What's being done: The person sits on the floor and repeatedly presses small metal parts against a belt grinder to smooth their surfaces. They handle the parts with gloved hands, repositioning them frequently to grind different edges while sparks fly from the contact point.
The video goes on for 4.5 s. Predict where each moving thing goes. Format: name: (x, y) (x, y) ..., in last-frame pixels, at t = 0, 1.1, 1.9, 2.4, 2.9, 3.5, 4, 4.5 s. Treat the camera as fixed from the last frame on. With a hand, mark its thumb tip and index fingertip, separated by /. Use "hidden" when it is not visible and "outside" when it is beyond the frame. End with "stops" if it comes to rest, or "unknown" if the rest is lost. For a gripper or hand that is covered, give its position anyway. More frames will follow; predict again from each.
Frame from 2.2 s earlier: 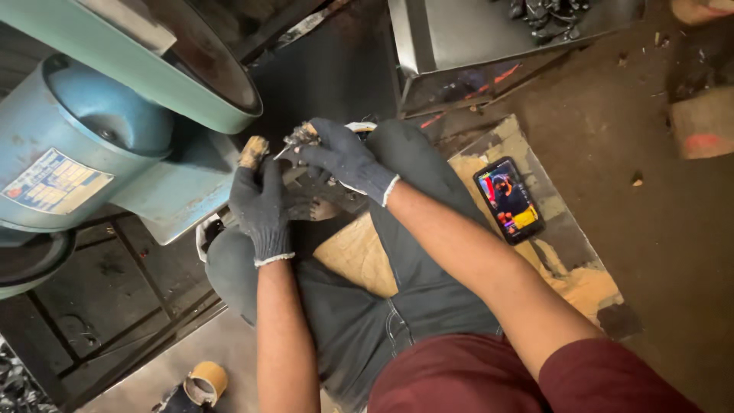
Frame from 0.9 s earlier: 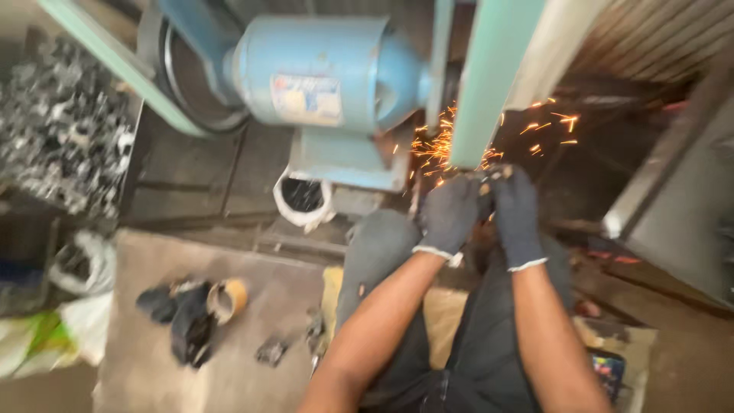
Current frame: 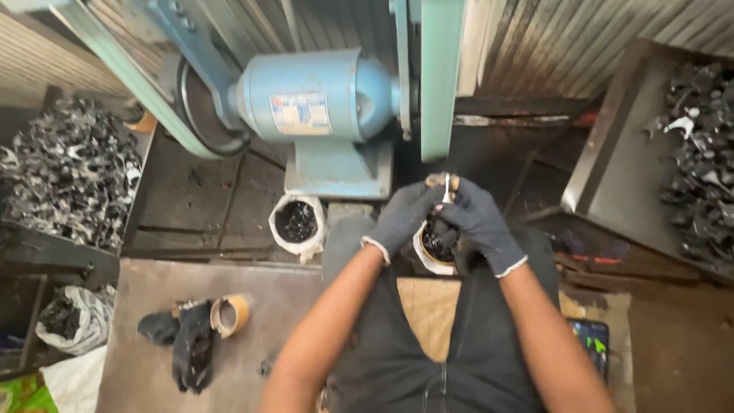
small forked metal part: (446, 189) hidden (436, 175) (457, 185) (453, 162) hidden hidden hidden
small forked metal part: (657, 126) (657, 126) (657, 126) (657, 126) (657, 126) (656, 114) (574, 185) (470, 204)
left hand: (435, 194)/(443, 197) (445, 177)/(445, 173) (442, 183)/(441, 187) (447, 188)/(443, 197) (448, 183)/(459, 173) (470, 236)/(455, 233) (462, 235)/(464, 220) (462, 215)/(459, 196)
right hand: (441, 210)/(434, 187) (432, 195)/(422, 176) (439, 179)/(432, 175) (461, 192)/(464, 170) (466, 162)/(463, 150) (633, 127)/(637, 118) (573, 184)/(572, 166) (475, 209)/(469, 203)

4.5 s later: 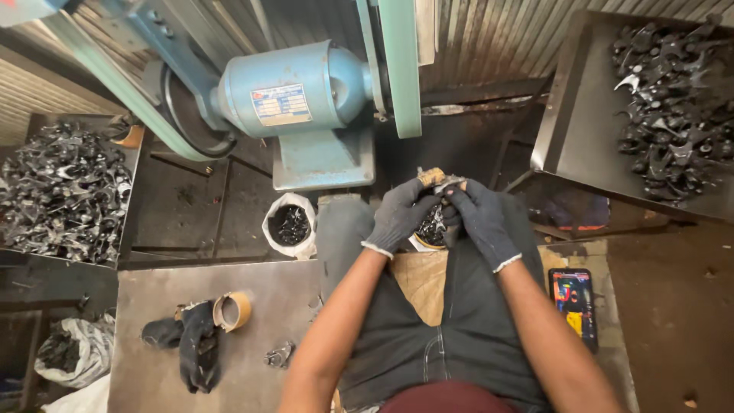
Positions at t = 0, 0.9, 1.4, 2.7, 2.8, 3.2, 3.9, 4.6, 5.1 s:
small forked metal part: (445, 186) (421, 164) (445, 170) (436, 173) (435, 175) (433, 169) (414, 156) (427, 158) (434, 174)
left hand: (439, 197)/(435, 180) (412, 168)/(408, 178) (434, 175)/(437, 179) (430, 179)/(417, 187) (427, 177)/(421, 178) (425, 174)/(421, 183) (406, 166)/(414, 172) (421, 165)/(420, 171) (433, 181)/(430, 168)
right hand: (451, 191)/(446, 187) (429, 175)/(426, 174) (450, 183)/(455, 177) (443, 185)/(444, 175) (441, 187)/(452, 189) (440, 183)/(448, 178) (421, 168)/(420, 165) (434, 171)/(440, 173) (436, 186)/(442, 181)

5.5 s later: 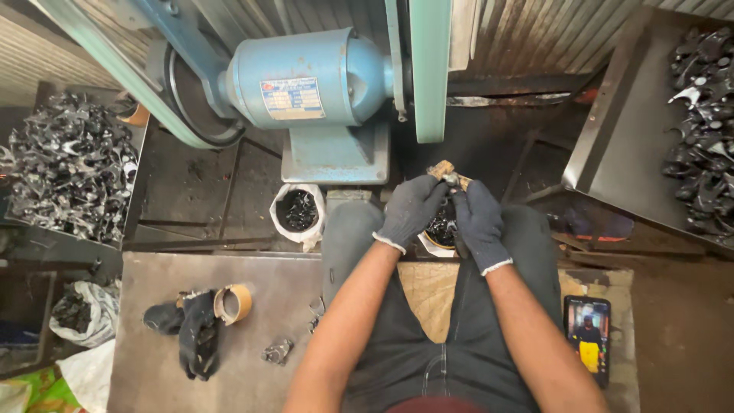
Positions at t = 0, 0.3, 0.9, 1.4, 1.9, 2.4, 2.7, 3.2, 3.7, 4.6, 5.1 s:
small forked metal part: (452, 180) (428, 163) (441, 162) (427, 181) (426, 165) (436, 162) (447, 166) (428, 191) (431, 180) (434, 166) (441, 187)
left hand: (445, 184)/(437, 187) (427, 166)/(419, 182) (440, 173)/(433, 174) (408, 182)/(402, 184) (420, 167)/(415, 178) (434, 168)/(430, 178) (437, 173)/(435, 174) (425, 194)/(425, 192) (426, 180)/(426, 183) (426, 166)/(429, 168) (432, 184)/(432, 193)
right hand: (456, 190)/(465, 193) (436, 168)/(435, 165) (450, 168)/(444, 161) (442, 188)/(442, 176) (433, 167)/(437, 168) (452, 163)/(448, 163) (461, 160)/(458, 156) (427, 207)/(435, 180) (426, 185)/(419, 174) (432, 178)/(427, 171) (437, 203)/(429, 175)

